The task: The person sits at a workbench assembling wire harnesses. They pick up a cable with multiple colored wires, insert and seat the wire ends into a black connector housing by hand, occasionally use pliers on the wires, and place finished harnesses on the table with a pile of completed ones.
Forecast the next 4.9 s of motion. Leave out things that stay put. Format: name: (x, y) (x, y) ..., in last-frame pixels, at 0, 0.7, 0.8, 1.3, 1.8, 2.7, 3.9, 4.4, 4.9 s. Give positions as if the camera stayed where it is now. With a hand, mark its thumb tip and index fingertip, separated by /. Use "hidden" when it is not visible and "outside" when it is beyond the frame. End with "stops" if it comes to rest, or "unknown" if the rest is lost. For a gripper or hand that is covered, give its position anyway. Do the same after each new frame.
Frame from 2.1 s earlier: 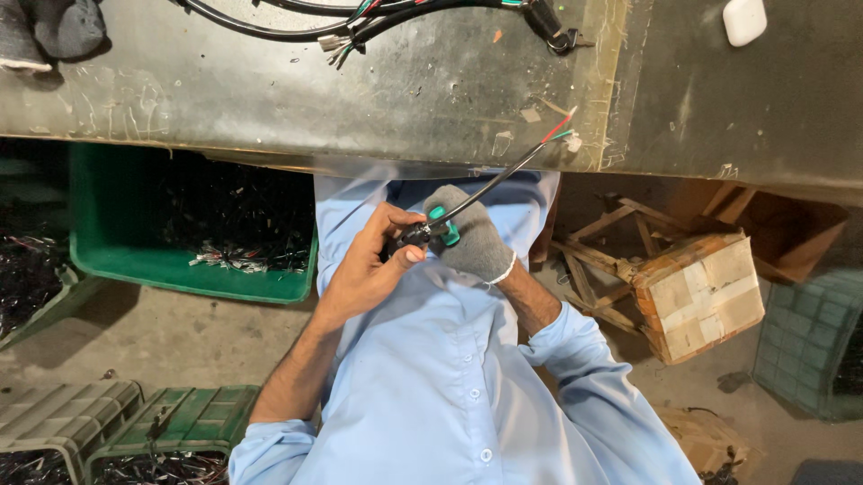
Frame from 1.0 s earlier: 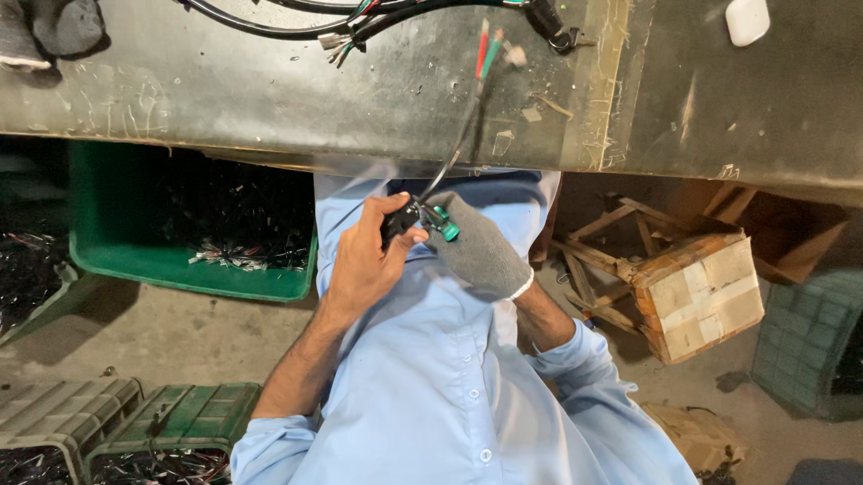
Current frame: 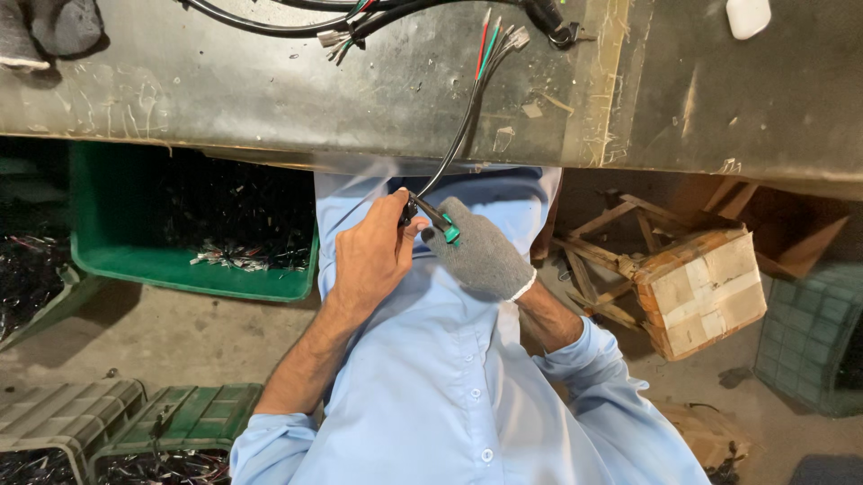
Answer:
black wire harness with ignition switch: (444, 164) (454, 168) (458, 171) (457, 167) (454, 161) (449, 158) (469, 176) (456, 155) (480, 184)
green-handled needle-nose pliers: (442, 224) (448, 225) (449, 226) (451, 227) (452, 221) (450, 221) (458, 218) stops
left hand: (425, 220)/(405, 191) (425, 229)/(406, 197) (427, 233)/(410, 200) (434, 228)/(413, 195) (431, 218)/(410, 187) (429, 213)/(408, 184) (437, 232)/(420, 200) (433, 216)/(411, 187) (427, 231)/(427, 211)
right hand: (429, 236)/(446, 222) (430, 234)/(430, 212) (433, 235)/(428, 212) (436, 240)/(451, 219) (435, 233)/(452, 212) (431, 232)/(453, 218) (438, 228)/(443, 194) (436, 230)/(455, 212) (454, 226)/(447, 201)

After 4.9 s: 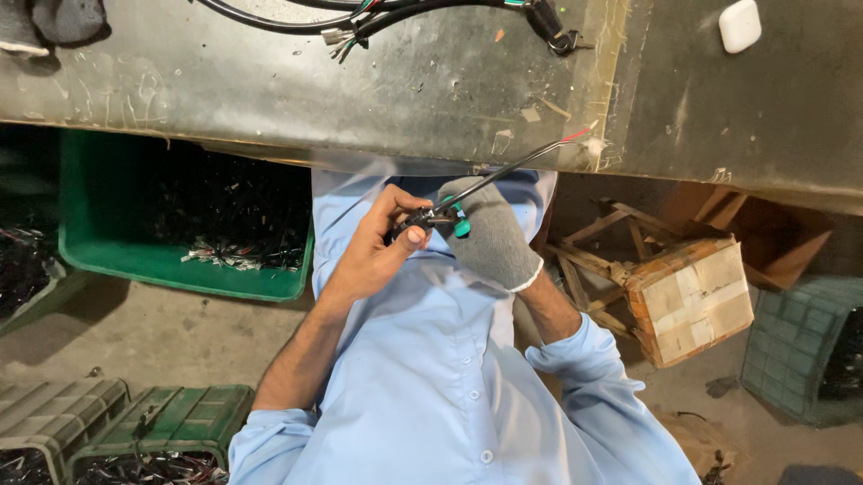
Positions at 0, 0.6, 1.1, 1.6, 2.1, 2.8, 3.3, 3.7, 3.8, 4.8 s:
black wire harness with ignition switch: (477, 186) (456, 157) (479, 186) (468, 154) (466, 171) (476, 179) (462, 154) (479, 171) (477, 172) (462, 170)
left hand: (424, 231)/(424, 211) (438, 217)/(417, 185) (425, 225)/(431, 210) (441, 213)/(422, 185) (434, 212)/(428, 194) (419, 213)/(425, 211) (439, 217)/(419, 186) (423, 209)/(426, 205) (430, 211)/(427, 199) (443, 215)/(426, 192)
right hand: (450, 228)/(444, 203) (436, 229)/(456, 214) (441, 230)/(441, 212) (441, 222)/(455, 205) (438, 226)/(449, 205) (439, 227)/(443, 211) (434, 227)/(457, 216) (440, 228)/(447, 209) (441, 228)/(447, 208) (440, 226)/(449, 201)

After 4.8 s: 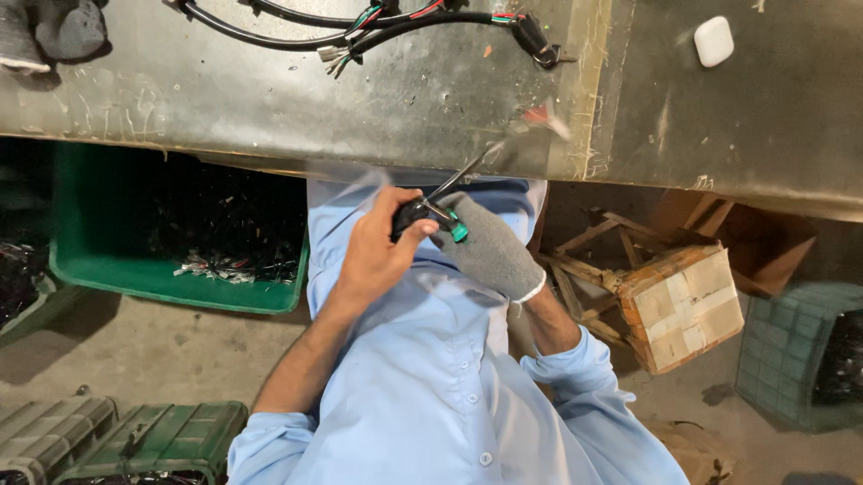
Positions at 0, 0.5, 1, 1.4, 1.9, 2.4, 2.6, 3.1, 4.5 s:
black wire harness with ignition switch: (454, 179) (458, 185) (451, 157) (327, 227) hidden hidden hidden hidden hidden
green-handled needle-nose pliers: (452, 224) (449, 224) (448, 227) (448, 180) (458, 116) (460, 103) (462, 98) (462, 107) (462, 107)
black wire harness with ignition switch: (329, 22) (329, 22) (329, 22) (329, 22) (329, 22) (329, 14) outside (353, 222) (446, 249)
left hand: (436, 223)/(419, 202) (412, 222)/(415, 218) (432, 222)/(410, 194) (353, 217)/(337, 204) (270, 199)/(205, 195) (286, 16)/(284, 0) outside (310, 226)/(309, 204) (409, 221)/(413, 210)
right hand: (434, 234)/(442, 210) (438, 232)/(441, 211) (429, 238)/(448, 223) (448, 182)/(445, 163) (433, 132)/(459, 99) (436, 118)/(464, 85) (437, 113)/(463, 76) (398, 221)/(395, 206) (426, 256)/(419, 224)

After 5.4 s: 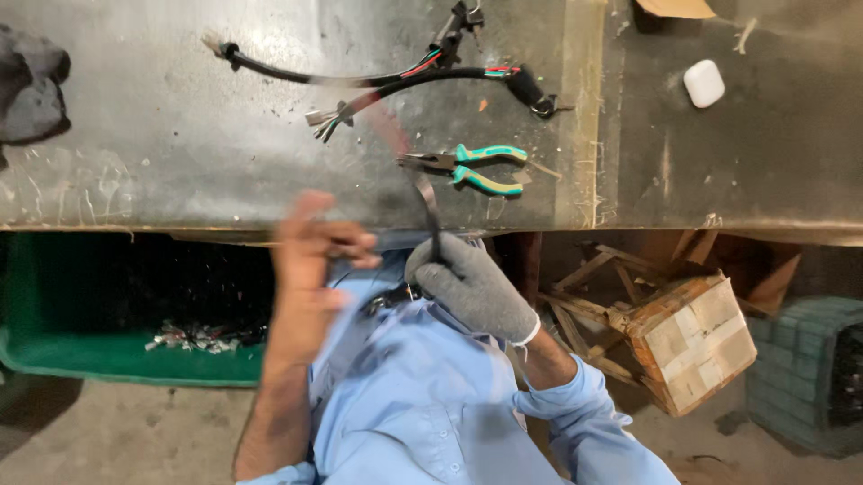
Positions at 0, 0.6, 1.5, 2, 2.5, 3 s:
black wire harness with ignition switch: (433, 222) (499, 222) (509, 245) (492, 245) (479, 242) (476, 241)
left hand: (357, 300)/(329, 207) (419, 290)/(412, 267) (422, 303)/(420, 274) (423, 299)/(422, 274) (426, 300)/(427, 275) (429, 297)/(431, 277)
right hand: (423, 272)/(418, 274) (452, 268)/(442, 251) (440, 299)/(442, 274) (429, 297)/(439, 273) (434, 293)/(439, 265) (439, 293)/(441, 273)

